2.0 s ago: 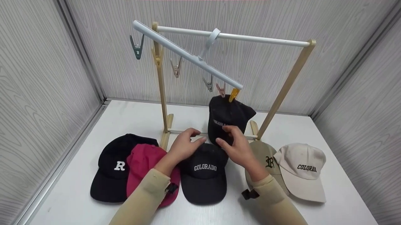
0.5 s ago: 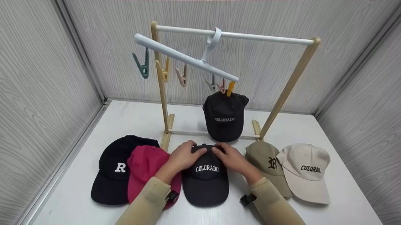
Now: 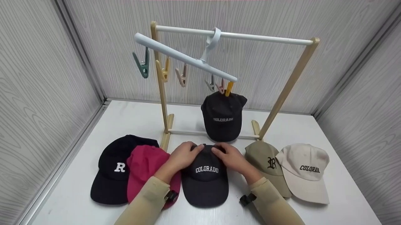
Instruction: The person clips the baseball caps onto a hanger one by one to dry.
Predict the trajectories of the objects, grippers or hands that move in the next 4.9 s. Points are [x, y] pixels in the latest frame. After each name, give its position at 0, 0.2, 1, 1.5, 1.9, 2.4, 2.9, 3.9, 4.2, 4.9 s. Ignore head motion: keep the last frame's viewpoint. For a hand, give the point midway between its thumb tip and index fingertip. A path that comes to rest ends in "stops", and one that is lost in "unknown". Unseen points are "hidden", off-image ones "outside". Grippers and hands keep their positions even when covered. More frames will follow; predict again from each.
dark gray COLORADO baseball cap: [206, 176] [206, 176] [207, 177] [208, 178] [208, 178] [209, 177] [209, 177] [208, 174] [208, 172] [208, 168]
left hand: [198, 144] [199, 144] [202, 143] [203, 144] [203, 145] [203, 144] [203, 145] [202, 143] [202, 142] [203, 138]

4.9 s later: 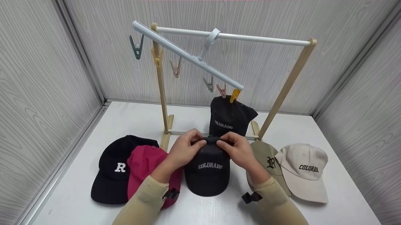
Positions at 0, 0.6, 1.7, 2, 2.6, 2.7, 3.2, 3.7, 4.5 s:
dark gray COLORADO baseball cap: [208, 167] [209, 160] [212, 146] [213, 143] [214, 141] [213, 141] [215, 138] [214, 133] [213, 131]
left hand: [202, 138] [203, 130] [205, 116] [207, 113] [209, 111] [209, 112] [211, 108] [212, 104] [210, 101]
right hand: [216, 140] [217, 132] [220, 118] [221, 115] [221, 113] [221, 113] [222, 109] [222, 105] [222, 94]

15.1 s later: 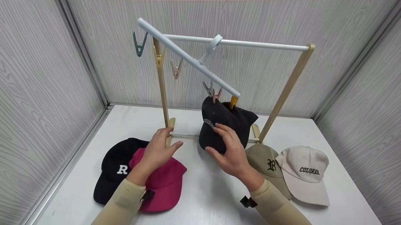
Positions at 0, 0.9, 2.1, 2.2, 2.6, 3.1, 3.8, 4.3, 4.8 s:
magenta baseball cap: [160, 180] [160, 180] [157, 179] [157, 179] [157, 181] [159, 180] [169, 178] [172, 177] [177, 173]
left hand: [175, 132] [163, 139] [152, 144] [151, 144] [150, 147] [154, 144] [160, 145] [163, 146] [171, 144]
right hand: [207, 135] [187, 145] [167, 156] [167, 157] [167, 157] [169, 157] [179, 153] [182, 151] [186, 147]

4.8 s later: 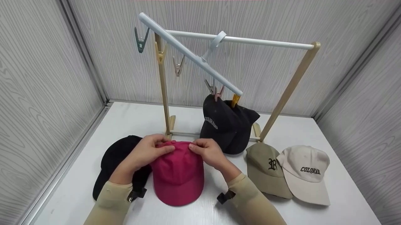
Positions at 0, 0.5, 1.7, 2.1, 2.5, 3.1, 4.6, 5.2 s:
magenta baseball cap: [178, 173] [184, 166] [198, 152] [201, 149] [203, 145] [203, 144] [204, 128] [206, 124]
left hand: [172, 143] [178, 139] [191, 125] [195, 121] [197, 120] [199, 119] [200, 98] [200, 93]
right hand: [187, 146] [193, 141] [206, 129] [209, 126] [210, 125] [209, 118] [211, 100] [212, 92]

